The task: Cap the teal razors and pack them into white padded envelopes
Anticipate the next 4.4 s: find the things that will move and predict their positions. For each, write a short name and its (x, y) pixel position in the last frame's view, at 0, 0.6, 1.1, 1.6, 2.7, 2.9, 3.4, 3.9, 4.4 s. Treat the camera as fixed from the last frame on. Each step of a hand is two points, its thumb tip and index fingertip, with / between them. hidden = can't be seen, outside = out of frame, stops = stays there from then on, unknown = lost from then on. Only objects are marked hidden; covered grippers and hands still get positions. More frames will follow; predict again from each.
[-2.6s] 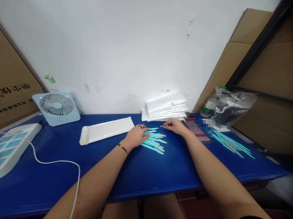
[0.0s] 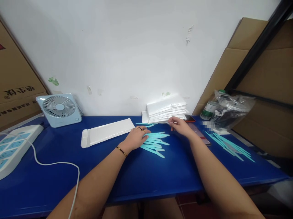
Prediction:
bunch of teal razors: (153, 142) (152, 143) (152, 143) (152, 143) (153, 143) (152, 141) (155, 131) (149, 138) (149, 138)
clear plastic razor cap: (168, 123) (167, 124) (162, 127) (161, 129) hidden hidden hidden hidden hidden
left hand: (150, 136)/(151, 133) (148, 140)/(147, 137) (146, 134)/(144, 135) (146, 133)/(144, 134) (150, 151)/(149, 132) (151, 146)/(149, 139) (152, 137)/(150, 134) (147, 136)/(152, 126) (148, 143)/(155, 124)
right hand: (170, 124)/(169, 124) (170, 124)/(167, 124) (165, 128)/(165, 128) (161, 130)/(162, 130) (160, 154)/(154, 132) (160, 148)/(154, 141) (166, 120)/(161, 113) (156, 140)/(153, 127) (155, 141)/(153, 138)

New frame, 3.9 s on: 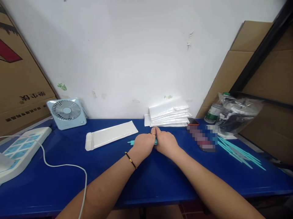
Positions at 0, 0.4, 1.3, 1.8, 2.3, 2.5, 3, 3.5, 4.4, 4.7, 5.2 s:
white padded envelope: (112, 134) (112, 134) (132, 138) (128, 137) (126, 134) (126, 135) (125, 135) (124, 135) (127, 137) (127, 137) (128, 139)
bunch of teal razors: (150, 142) (151, 141) (161, 127) (159, 135) (156, 136) (155, 139) (157, 139) (157, 139) (150, 139) (151, 138) (157, 142)
left hand: (148, 140)/(153, 130) (149, 147)/(156, 128) (121, 142)/(119, 125) (138, 150)/(142, 133) (140, 143)/(139, 132) (139, 147)/(141, 131) (139, 145)/(141, 129) (137, 147)/(140, 130) (142, 147)/(145, 131) (142, 146)/(144, 131) (141, 137)/(141, 136)
right hand: (157, 144)/(155, 130) (156, 144)/(154, 141) (166, 133)/(165, 134) (164, 140)/(165, 141) (165, 137)/(164, 136) (163, 139)/(160, 137) (167, 138)/(163, 137) (167, 137)/(163, 137) (161, 139)/(155, 137) (161, 143)/(155, 132) (163, 142)/(161, 141)

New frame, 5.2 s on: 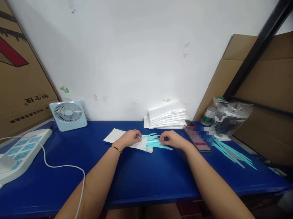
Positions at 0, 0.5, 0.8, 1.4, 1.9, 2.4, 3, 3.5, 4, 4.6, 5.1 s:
white padded envelope: (128, 141) (128, 141) (128, 141) (129, 140) (130, 140) (131, 141) (135, 141) (130, 142) (133, 141) (132, 140) (146, 124)
bunch of teal razors: (155, 142) (155, 142) (155, 142) (155, 142) (155, 142) (156, 144) (158, 143) (157, 146) (158, 144) (153, 144) (157, 100)
left hand: (141, 139)/(141, 138) (140, 132)/(140, 134) (138, 130)/(138, 132) (137, 132)/(135, 127) (120, 128)/(115, 128) (121, 128)/(115, 129) (124, 133)/(118, 129) (148, 153)/(151, 141) (152, 154)/(153, 154) (143, 150)/(143, 150) (140, 111)/(140, 111)
right hand: (162, 144)/(161, 143) (162, 142)/(160, 141) (168, 141)/(167, 141) (167, 135)/(167, 136) (168, 141)/(169, 142) (167, 154)/(163, 136) (164, 150)/(162, 140) (165, 151)/(161, 138) (163, 151)/(161, 147) (156, 149)/(152, 142) (158, 111)/(160, 111)

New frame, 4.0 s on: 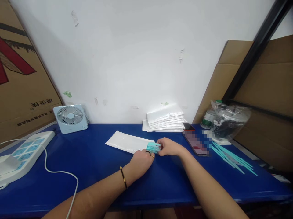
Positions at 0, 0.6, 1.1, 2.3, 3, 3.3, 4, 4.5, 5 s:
white padded envelope: (130, 144) (129, 143) (140, 128) (150, 147) (147, 168) (148, 169) (148, 168) (145, 164) (117, 123)
bunch of teal razors: (153, 147) (148, 148) (147, 106) hidden hidden hidden hidden hidden hidden
left hand: (148, 157)/(150, 157) (139, 153)/(140, 153) (134, 115)/(135, 115) (146, 124)/(149, 124) (136, 193)/(136, 194) (138, 197)/(134, 205) (145, 206)/(147, 199) (141, 189)/(144, 186) (117, 179)/(116, 164)
right hand: (159, 154)/(158, 150) (152, 152)/(148, 145) (151, 115)/(154, 115) (162, 123)/(158, 124) (160, 202)/(158, 199) (163, 193)/(167, 201) (165, 194)/(165, 191) (152, 192)/(147, 184) (131, 121)/(133, 122)

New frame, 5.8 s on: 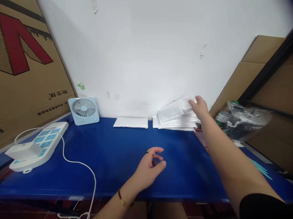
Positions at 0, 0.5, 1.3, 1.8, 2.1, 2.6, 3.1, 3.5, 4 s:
white padded envelope: (177, 108) (161, 120) (164, 113) (140, 98) (123, 126) (120, 135) stops
bunch of teal razors: hidden hidden (183, 139) (168, 135) (164, 137) (168, 139) (173, 153) (170, 152) (170, 152)
left hand: (164, 161)/(164, 151) (156, 113)/(150, 107) (171, 96)/(155, 86) (144, 82)/(132, 73) (147, 131)/(147, 112) (172, 145)/(166, 132) (171, 143)/(166, 138) (160, 132)/(159, 134) (163, 135)/(162, 135)
right hand: (189, 102)/(190, 101) (176, 124)/(177, 121) (173, 125)/(172, 130) (174, 127)/(175, 132) (171, 128)/(171, 135) (175, 127)/(173, 130) (174, 144)/(172, 142) (171, 134)/(170, 134) (172, 141)/(172, 139)

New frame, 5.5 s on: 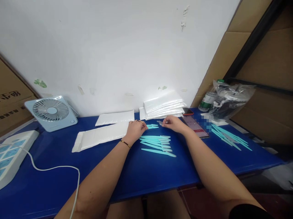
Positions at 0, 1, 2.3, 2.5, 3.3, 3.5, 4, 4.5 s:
left hand: (148, 128)/(146, 128) (149, 129)/(148, 128) (149, 133)/(145, 124) (149, 133)/(147, 127) (149, 132)/(148, 128) (148, 134)/(149, 129) (152, 133)/(152, 133) (149, 133)/(149, 127)
right hand: (162, 126)/(163, 126) (164, 134)/(164, 131) (164, 130)/(165, 128) (164, 144)/(163, 140) (163, 129)/(165, 127) (164, 140)/(166, 139) (160, 133)/(161, 133) (164, 133)/(164, 132)

